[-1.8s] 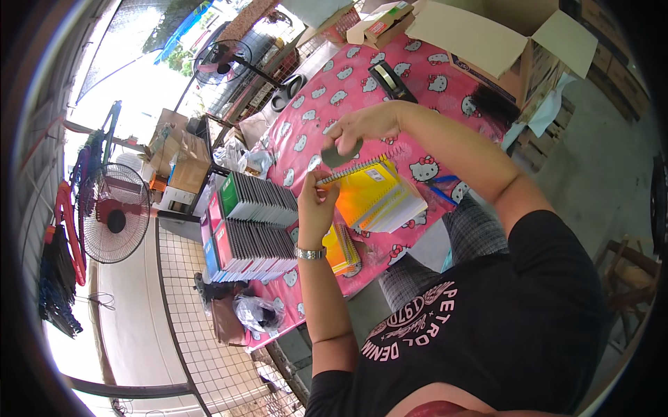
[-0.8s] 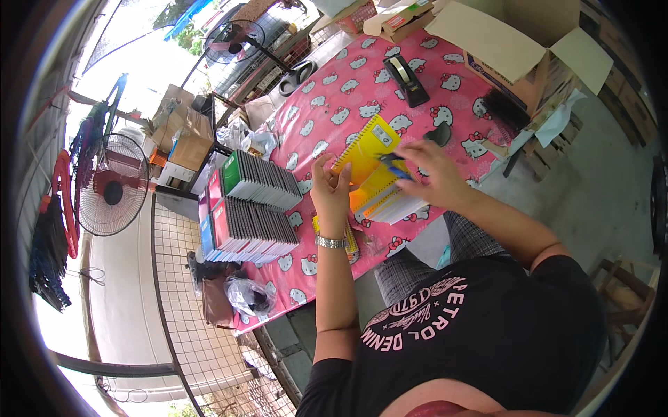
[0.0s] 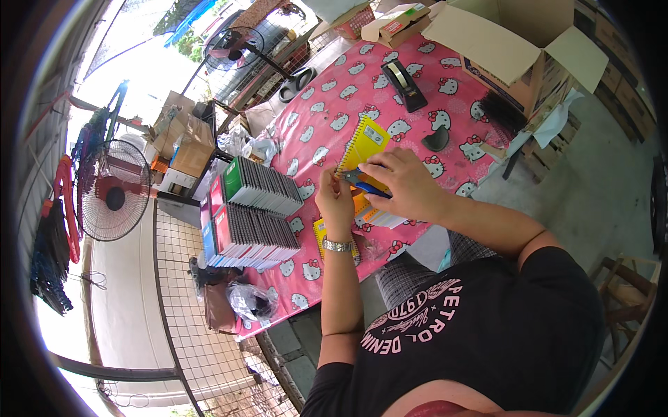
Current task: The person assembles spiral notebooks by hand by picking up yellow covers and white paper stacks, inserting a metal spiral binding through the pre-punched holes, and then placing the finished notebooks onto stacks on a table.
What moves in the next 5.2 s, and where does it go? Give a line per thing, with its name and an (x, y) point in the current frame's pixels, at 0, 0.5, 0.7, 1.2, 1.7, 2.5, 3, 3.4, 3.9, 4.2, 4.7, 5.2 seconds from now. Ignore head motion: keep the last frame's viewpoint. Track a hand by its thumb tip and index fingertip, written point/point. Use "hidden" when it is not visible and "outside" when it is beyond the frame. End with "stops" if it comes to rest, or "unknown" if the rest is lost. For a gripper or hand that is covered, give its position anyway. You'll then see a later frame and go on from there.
dark green rubber pad: (436, 139) (436, 139) (436, 139) (436, 139) (436, 139) (436, 139) (436, 139) (436, 139) (400, 125) (400, 138) (382, 151) (371, 138)
blue-handled pliers: (363, 183) (363, 189) (436, 149) (457, 178) stops
yellow notebook: (363, 146) (348, 155) (311, 199) (358, 241) stops
black spiral coil: hidden hidden hidden hidden hidden (392, 149) (386, 153) (386, 161) (395, 160) (400, 160) (390, 163) (387, 157)
left hand: (343, 176)/(341, 169) (324, 188)/(319, 177) (284, 203)/(285, 197) (344, 186)/(335, 173) (382, 197)/(379, 182) (354, 173)/(354, 163) (367, 168)/(363, 158) (380, 172)/(373, 160) (373, 175)/(360, 165) (373, 174)/(362, 163) (352, 176)/(344, 166) (352, 176)/(344, 166)
right hand: (374, 195)/(365, 166) (375, 197)/(362, 179) (437, 161)/(435, 142) (490, 121)/(491, 117) (481, 107)/(478, 99) (391, 152)/(380, 145) (387, 153)/(373, 146) (384, 156)/(374, 144) (398, 131)/(383, 127) (403, 137)/(374, 148) (382, 150)/(364, 147) (370, 146)/(346, 150)

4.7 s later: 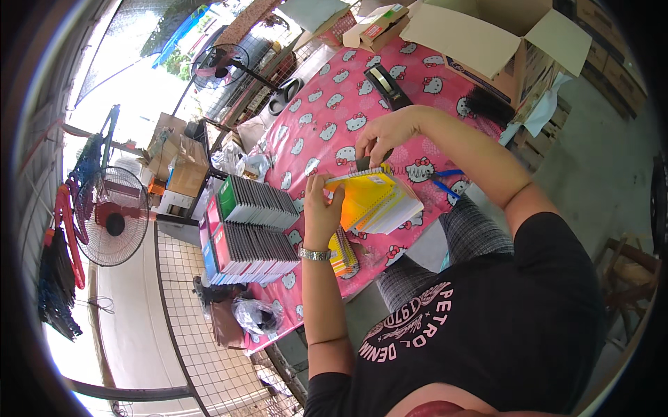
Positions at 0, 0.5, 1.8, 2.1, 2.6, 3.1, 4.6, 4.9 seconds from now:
dark green rubber pad: (365, 163) (351, 152) (417, 149) stops
blue-handled pliers: (444, 180) (444, 180) (371, 195) (349, 201) (396, 168) (437, 192) stops
yellow notebook: (361, 191) (364, 189) (354, 172) (355, 162) (304, 215) (333, 244) (317, 241) (317, 241)
black spiral coil: (378, 171) (372, 167) (347, 156) (349, 154) hidden hidden hidden hidden
left hand: (341, 187)/(333, 178) (341, 188)/(333, 178) (334, 181)/(329, 178) (333, 192)/(329, 180) (299, 235)/(297, 232) (321, 232)/(313, 223) (362, 172)/(355, 163) (363, 177)/(357, 167)
right hand: (368, 160)/(351, 158) (354, 158)/(332, 163) (383, 207)/(374, 174) (364, 211)/(349, 181) (403, 182)/(398, 153) (465, 124)/(470, 113) (376, 167)/(362, 160) (370, 167)/(367, 156)

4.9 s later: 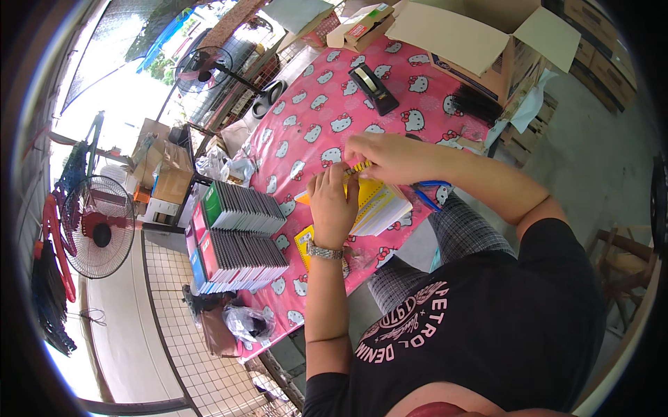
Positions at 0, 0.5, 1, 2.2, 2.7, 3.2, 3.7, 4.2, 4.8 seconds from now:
dark green rubber pad: (413, 137) (374, 133) (362, 137) (407, 146) (412, 150) stops
yellow notebook: (361, 188) (350, 188) (351, 189) (355, 178) (354, 167) (345, 170) (345, 184) (351, 188) (351, 188)
black spiral coil: (361, 167) (372, 170) (381, 165) (345, 162) (343, 158) (331, 164) (328, 175) (335, 187) (335, 187)
left hand: (353, 176)/(346, 166) (349, 182)/(335, 174) (338, 184)/(326, 175) (330, 178)/(323, 174) (324, 187)/(324, 184) (316, 194)/(319, 194) (315, 203)/(321, 208) (312, 222)/(292, 222) (379, 259)/(345, 264)
right hand: (360, 166)/(356, 155) (385, 148)/(379, 143) (365, 148)/(345, 143) (407, 162)/(405, 137) (419, 191)/(416, 173) (421, 209)/(420, 187) (416, 209)/(415, 187) stops

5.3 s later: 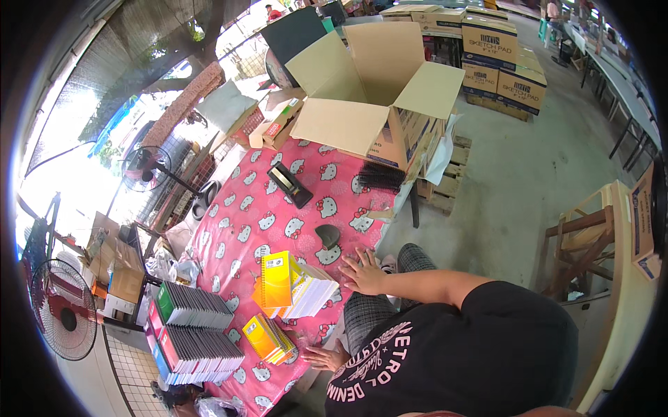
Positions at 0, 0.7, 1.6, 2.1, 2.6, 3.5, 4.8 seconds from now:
right hand: (347, 286)/(340, 266) (347, 286)/(341, 266) (347, 285)/(341, 265) (347, 284)/(341, 265) (347, 284)/(341, 264) (368, 290)/(356, 266) (374, 334)/(337, 334)

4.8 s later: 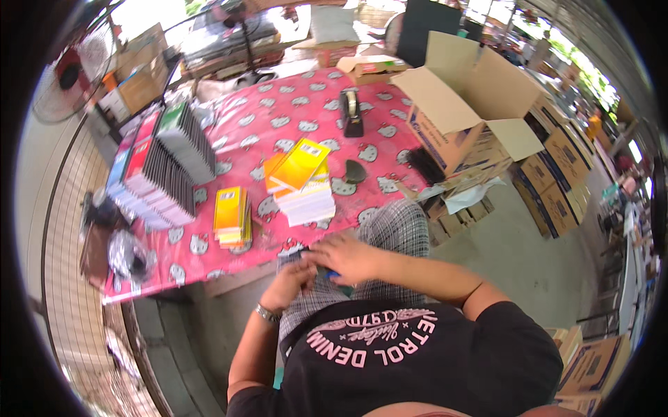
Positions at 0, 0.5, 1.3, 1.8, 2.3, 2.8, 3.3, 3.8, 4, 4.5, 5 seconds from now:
blue-handled pliers: (330, 274) (285, 61) (258, 96) (254, 116) (265, 125) (340, 112) (354, 127) stops
yellow notebook: (300, 164) (301, 167) (294, 151) (297, 153) (292, 150) (224, 170) (226, 201) stops
black spiral coil: hidden hidden hidden hidden hidden hidden hidden (397, 135) (344, 147) (327, 145) (328, 149)
left hand: (315, 266)/(314, 278) (277, 173)/(265, 176) (279, 164)/(272, 159) (274, 174)/(272, 163) (270, 176)/(269, 165) (215, 163)/(218, 156) (263, 179)/(260, 168) (302, 190)/(306, 182) (300, 190)/(303, 184) (297, 157)/(300, 146) (310, 158)/(308, 148)
right hand: (336, 278)/(307, 253) (377, 170)/(366, 172) (301, 177)/(299, 144) (293, 189)/(293, 168) (288, 189)/(296, 172) (367, 167)/(372, 153) (420, 176)/(423, 171) (397, 140)/(394, 127) (349, 151)/(340, 139) (328, 149)/(319, 138) (331, 156)/(326, 146)

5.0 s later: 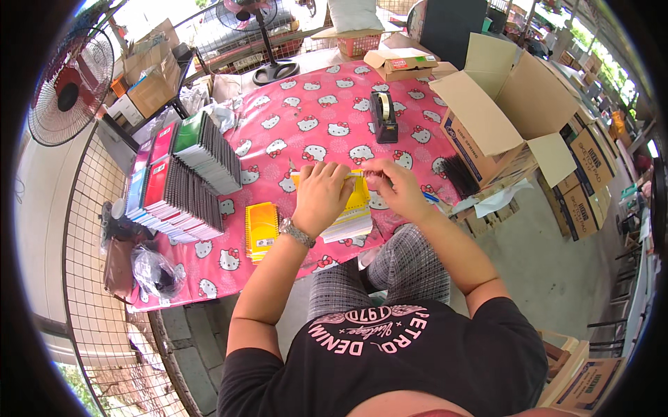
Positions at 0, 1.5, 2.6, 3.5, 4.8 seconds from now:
dark green rubber pad: hidden (373, 165) (390, 178) stops
blue-handled pliers: (430, 197) (430, 197) (430, 197) (339, 205) (420, 202)
yellow notebook: (351, 190) (351, 186) (331, 183) (347, 171) hidden
black spiral coil: (369, 174) (384, 179) (341, 165) (346, 157) hidden
left hand: (349, 183)/(347, 172) (337, 180)/(331, 165) (323, 175)/(315, 169) (324, 178)/(323, 174) (343, 215)/(346, 202)
right hand: (372, 182)/(368, 171) (391, 155)/(372, 158) (404, 199)/(409, 177) (352, 221)/(350, 182) (454, 176)/(453, 167)

